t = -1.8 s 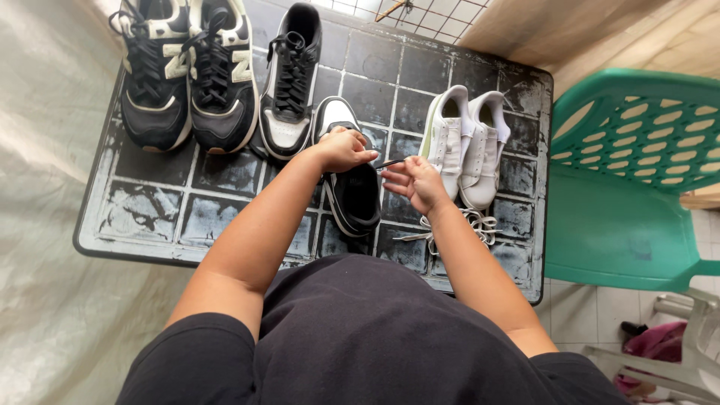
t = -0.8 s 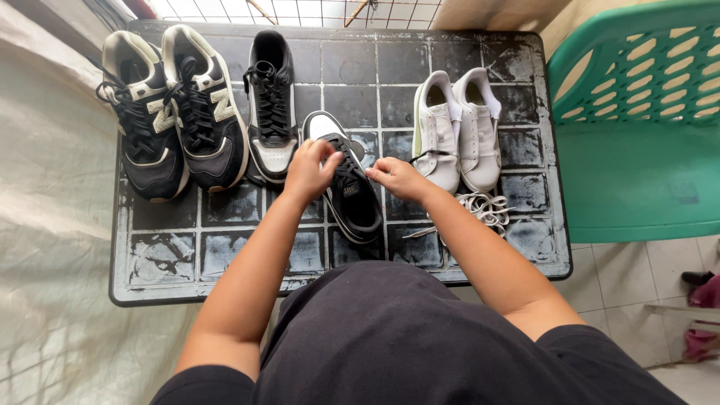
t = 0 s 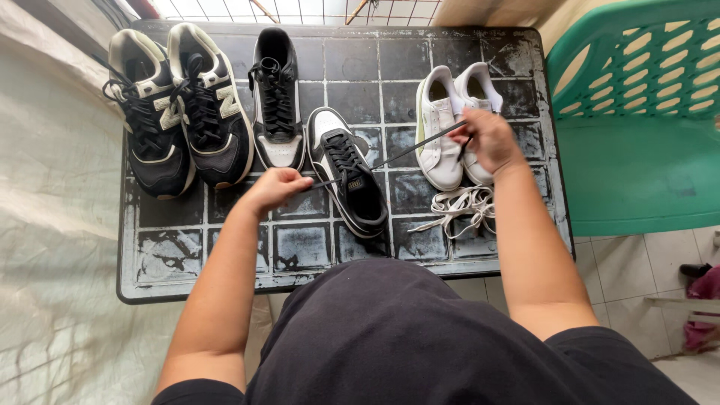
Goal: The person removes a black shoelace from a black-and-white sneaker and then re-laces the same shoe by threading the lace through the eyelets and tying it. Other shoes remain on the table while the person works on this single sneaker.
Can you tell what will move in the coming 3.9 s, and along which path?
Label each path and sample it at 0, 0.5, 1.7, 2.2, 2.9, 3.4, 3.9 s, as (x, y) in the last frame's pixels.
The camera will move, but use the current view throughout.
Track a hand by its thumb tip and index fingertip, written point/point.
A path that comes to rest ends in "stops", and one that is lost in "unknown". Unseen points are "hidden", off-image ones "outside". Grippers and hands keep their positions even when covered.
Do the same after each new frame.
left hand: (309, 179)/(303, 189) (315, 167)/(308, 164) (360, 188)/(353, 187) (363, 188)/(356, 185) (357, 192)/(352, 188) (271, 265)/(265, 258) (301, 196)/(298, 187)
right hand: (467, 109)/(465, 122) (548, 58)/(534, 82) (372, 180)/(376, 177) (370, 180)/(372, 176) (367, 203)/(373, 156) (364, 196)/(382, 155) (361, 190)/(366, 161)

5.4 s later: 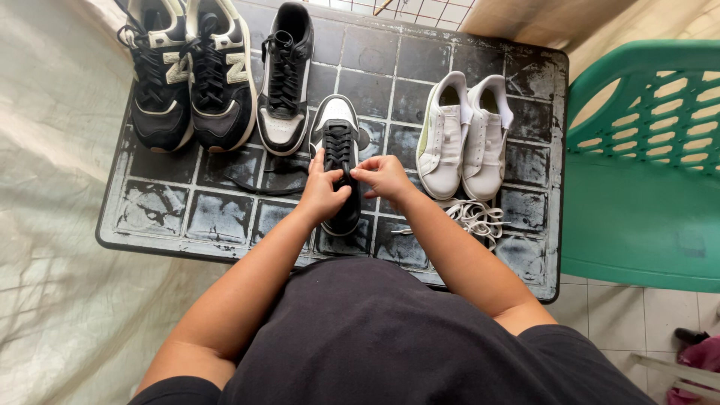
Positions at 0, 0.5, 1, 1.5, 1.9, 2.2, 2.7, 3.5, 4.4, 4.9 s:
black-and-white sneaker: (338, 165) (337, 164) (336, 163) (338, 162) (335, 162) (335, 162) (335, 163) (335, 161) (356, 150) (358, 150)
black shoelace: (338, 147) (339, 146) (337, 146) (339, 145) (336, 142) (335, 142) (335, 146) (337, 148) (353, 139) (351, 137)
left hand: (344, 185)/(343, 175) (346, 172)/(345, 175) (345, 174)/(344, 174) (349, 174)/(347, 170) (342, 178)/(339, 180) (341, 187)/(335, 184) (340, 180)/(341, 173) (331, 195)/(326, 192) (259, 116)/(259, 134) (294, 114)/(297, 110)
right hand: (352, 172)/(355, 173) (372, 164)/(362, 169) (357, 169)/(356, 172) (359, 162)/(363, 167) (358, 166)/(354, 167) (358, 167)/(354, 169) (352, 172)/(352, 173) (341, 191)/(354, 147) (386, 164)/(369, 155) (361, 169)/(371, 162)

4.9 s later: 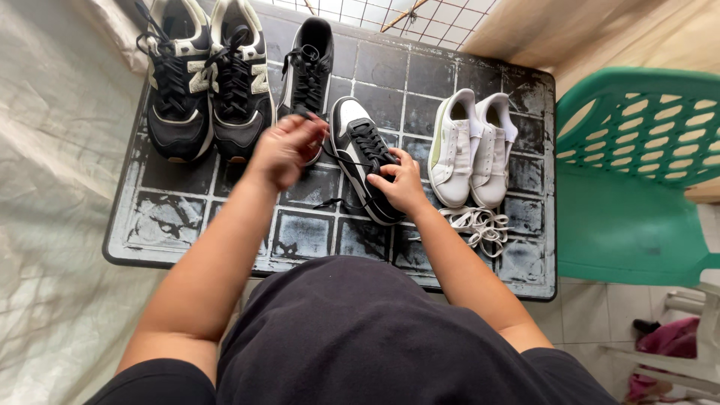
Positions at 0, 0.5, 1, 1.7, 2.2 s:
left hand: (311, 125)/(314, 121) (368, 166)/(362, 166) (369, 168)/(370, 163) (369, 172)/(359, 173) (371, 179)/(351, 159)

